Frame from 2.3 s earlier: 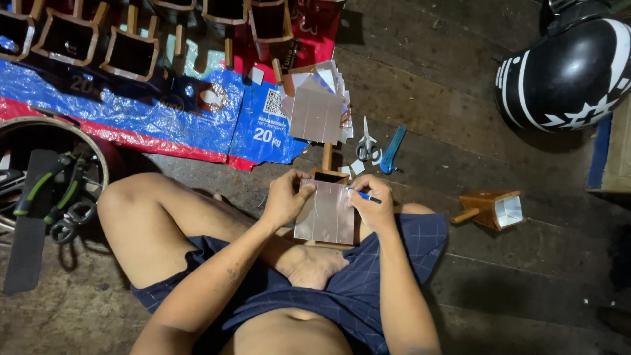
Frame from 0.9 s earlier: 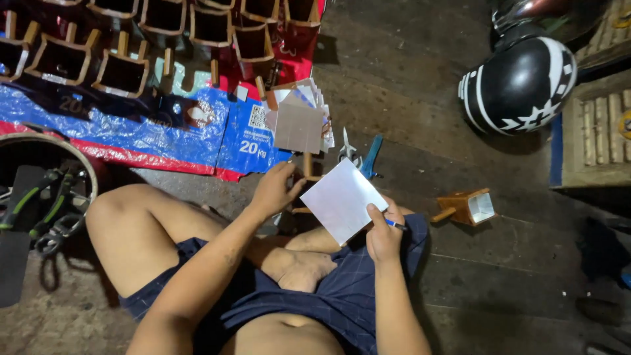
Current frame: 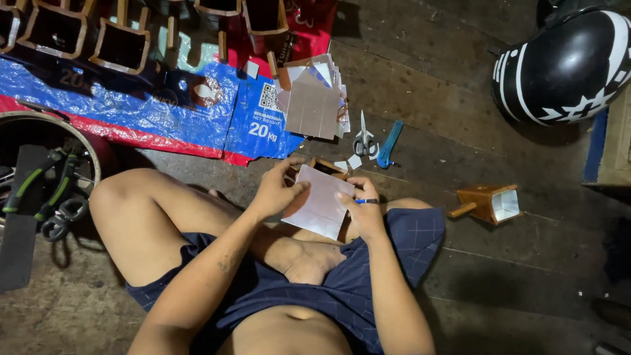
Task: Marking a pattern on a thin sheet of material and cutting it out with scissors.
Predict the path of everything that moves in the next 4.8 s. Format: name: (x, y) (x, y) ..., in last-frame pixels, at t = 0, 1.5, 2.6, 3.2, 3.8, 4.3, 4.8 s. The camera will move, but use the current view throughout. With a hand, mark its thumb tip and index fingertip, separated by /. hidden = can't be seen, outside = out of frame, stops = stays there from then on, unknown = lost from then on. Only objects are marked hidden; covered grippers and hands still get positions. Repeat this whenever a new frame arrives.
blue and black pen: (366, 201) (366, 202) (365, 200) (393, 199) (329, 189) stops
left hand: (307, 185)/(304, 163) (306, 184)/(304, 176) stops
right hand: (338, 195)/(348, 182) (338, 192)/(342, 184) (338, 191)/(342, 181) (378, 182)/(379, 175) (316, 186)/(322, 187) stops

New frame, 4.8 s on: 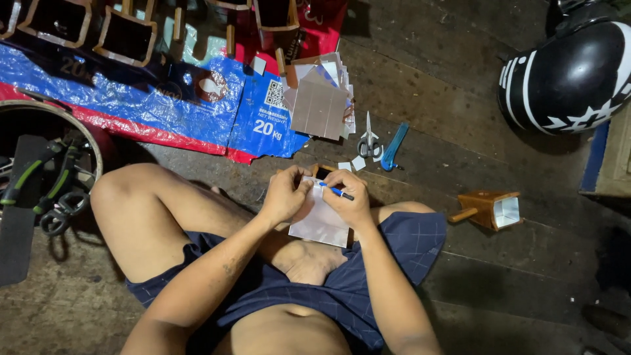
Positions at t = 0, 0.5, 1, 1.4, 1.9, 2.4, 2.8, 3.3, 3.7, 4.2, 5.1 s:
thin silver metal sheet: (320, 214) (322, 213) (322, 211) (323, 211) (323, 211) (323, 211) (323, 211) (325, 211) (327, 179) (322, 157) (328, 151)
blue and black pen: (337, 191) (339, 190) (357, 199) (366, 201) (367, 201) (367, 200) (368, 200) (371, 195) (382, 193) hidden hidden
left hand: (310, 185)/(311, 178) (311, 184)/(311, 178) (310, 182)/(311, 177) (311, 184)/(310, 178) (310, 182)/(311, 177) (310, 182)/(311, 177) (310, 182)/(311, 176) (312, 183)/(311, 177) (293, 162)/(292, 154) (282, 158)/(277, 149) (288, 159)/(283, 151)
right hand: (322, 188)/(329, 189) (324, 188)/(330, 188) (340, 192)/(349, 195) (352, 195)/(359, 198) (352, 195)/(359, 197) (350, 195)/(358, 197) (351, 196)/(359, 197) (356, 191)/(362, 191) (376, 193)/(375, 189) (378, 174)/(377, 164) (373, 153)/(376, 135)

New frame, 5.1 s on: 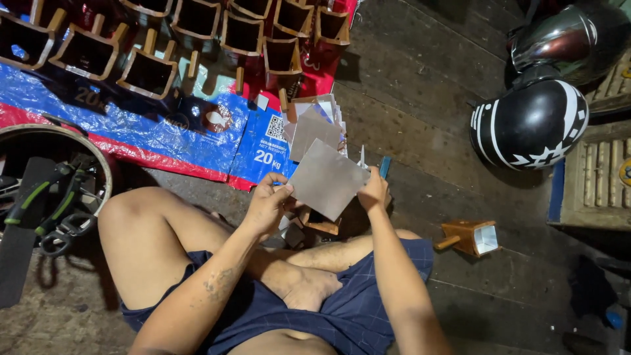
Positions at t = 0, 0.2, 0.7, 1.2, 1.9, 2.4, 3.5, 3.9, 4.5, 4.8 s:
thin silver metal sheet: (327, 179) (325, 171) (380, 158) (404, 203) (399, 203) stops
gray-handled scissors: (363, 168) (363, 171) (384, 279) (386, 292) (378, 278) (377, 275) (378, 269) (379, 266) (374, 267) (373, 267)
left hand: (290, 186)/(285, 179) (289, 186)/(285, 180) (352, 207)/(359, 167) (365, 245)/(364, 197) (369, 248)/(364, 190) stops
right hand: (362, 183)/(365, 167) (359, 182)/(369, 168) (373, 299)/(378, 268) (380, 313)/(371, 263) (371, 304)/(357, 244) (370, 298)/(356, 245) (361, 302)/(356, 279) (357, 296)/(355, 270) (348, 292)/(354, 263) (346, 290)/(352, 268)

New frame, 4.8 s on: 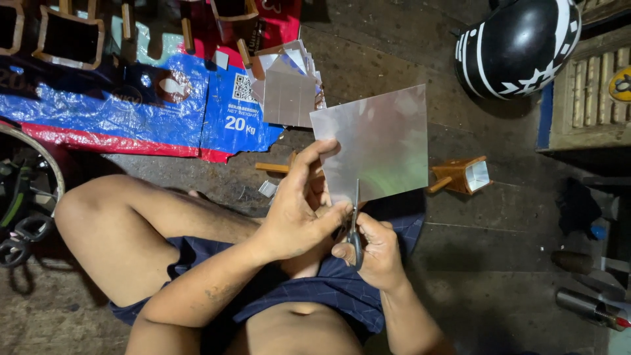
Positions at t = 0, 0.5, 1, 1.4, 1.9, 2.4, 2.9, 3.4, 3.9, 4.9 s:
thin silver metal sheet: (373, 146) (348, 131) (341, 123) (341, 127) (346, 130) (347, 130) (344, 130) (348, 134) (359, 133) (360, 135)
gray-handled scissors: (354, 224) (343, 235) (351, 212) (351, 215) (353, 219) (352, 214) (350, 212) (350, 207) (434, 191) (348, 220)
left hand: (347, 207)/(332, 143) (336, 179)/(316, 160) (333, 175)/(322, 156) (337, 185)/(324, 156) (339, 181)/(325, 156) (344, 183)/(330, 157) (342, 186)/(329, 157) (342, 189)/(329, 159) (341, 189)/(319, 145) (332, 187)/(318, 141)
right hand: (328, 251)/(334, 227) (328, 261)/(319, 220) (335, 233)/(331, 202) (326, 235)/(322, 207) (335, 243)/(333, 221) (331, 251)/(331, 218) (323, 248)/(324, 214) (317, 215)/(339, 214) (396, 193)/(435, 164) (314, 236)/(308, 201)

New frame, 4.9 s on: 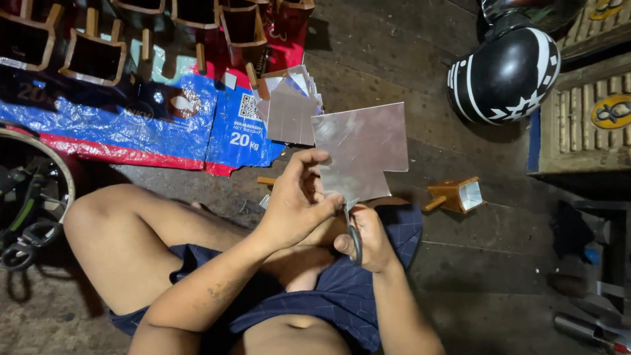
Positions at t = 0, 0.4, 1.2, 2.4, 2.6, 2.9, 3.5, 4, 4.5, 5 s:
thin silver metal sheet: (361, 152) (361, 151) (362, 151) (367, 151) (369, 150) (371, 151) (323, 130) (326, 135) stops
gray-handled scissors: (351, 229) (350, 231) (350, 233) (350, 228) (351, 228) (351, 227) (334, 243) (345, 221) (346, 225) (347, 226)
left hand: (335, 199)/(322, 157) (336, 201)/(324, 158) (336, 202)/(324, 159) (338, 208)/(324, 166) (339, 209)/(325, 165) (341, 210)/(326, 166) (327, 180)/(315, 155) (331, 190)/(329, 162) (338, 186)/(331, 164) (335, 184)/(329, 162)
right hand: (320, 243)/(313, 212) (323, 246)/(320, 222) (323, 249)/(322, 229) (321, 252)/(331, 237) (322, 252)/(330, 239) (321, 253)/(331, 239) (313, 271)/(313, 238) (317, 241)/(320, 217) (318, 241)/(317, 208) (320, 243)/(319, 204)

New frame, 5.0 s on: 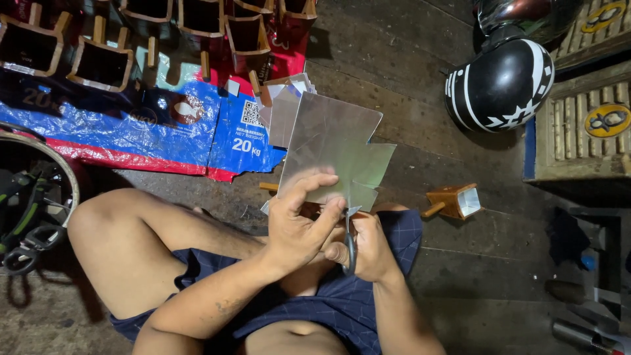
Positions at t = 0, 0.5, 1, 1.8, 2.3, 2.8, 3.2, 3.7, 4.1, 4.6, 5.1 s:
thin silver metal sheet: (333, 151) (334, 151) (336, 149) (341, 148) (369, 164) (366, 171) (369, 165) (359, 163) (361, 157) (362, 162) (364, 163)
gray-handled scissors: (350, 237) (350, 238) (350, 231) (348, 238) (434, 209) (381, 237) (350, 243) (341, 245) (350, 237) (352, 239) (354, 240)
left hand: (340, 196)/(334, 174) (342, 200)/(336, 177) (341, 204)/(336, 179) (351, 209)/(341, 181) (359, 216)/(337, 163) (336, 194)/(332, 156) (344, 194)/(331, 164) (337, 190)/(336, 171) (339, 207)/(340, 174) stops
right hand: (324, 253)/(322, 214) (322, 249)/(321, 228) (322, 251)/(330, 235) (314, 239)/(326, 236) (386, 192)/(421, 189) (381, 204)/(375, 211) (336, 246)/(320, 220) (311, 252)/(323, 250) (321, 244)/(319, 229) (319, 255)/(330, 235) (324, 256)/(330, 239)

